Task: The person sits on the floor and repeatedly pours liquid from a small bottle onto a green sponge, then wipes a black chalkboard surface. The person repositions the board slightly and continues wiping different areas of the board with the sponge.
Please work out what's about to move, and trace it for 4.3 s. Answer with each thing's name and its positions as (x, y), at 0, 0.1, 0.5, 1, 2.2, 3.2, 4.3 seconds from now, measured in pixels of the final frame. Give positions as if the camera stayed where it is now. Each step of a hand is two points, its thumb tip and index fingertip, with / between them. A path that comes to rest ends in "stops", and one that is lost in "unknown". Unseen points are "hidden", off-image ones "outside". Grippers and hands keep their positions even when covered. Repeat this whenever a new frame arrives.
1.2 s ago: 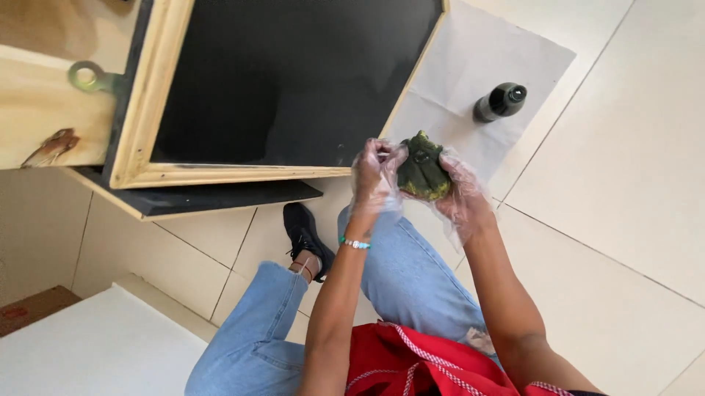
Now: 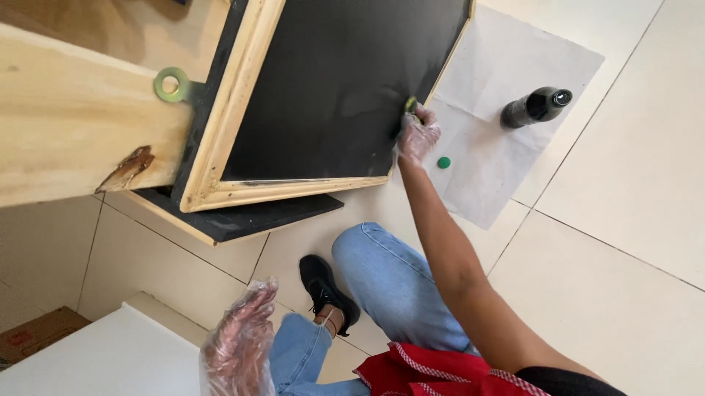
green paint-stained sponge: (409, 116) (405, 130) (443, 139) (449, 141) (457, 179) (417, 119) (392, 158)
left hand: (249, 317)/(270, 292) (244, 323)/(258, 299) (212, 348)/(227, 312) (233, 358)/(239, 333) (454, 247)/(470, 216) (333, 288)/(333, 265) (313, 292)/(314, 269)
right hand: (407, 113)/(409, 111) (411, 113)/(410, 118) (467, 118)/(469, 122) (444, 139)/(459, 133) (459, 180)/(450, 165) (408, 120)/(411, 125) (382, 171)/(379, 170)

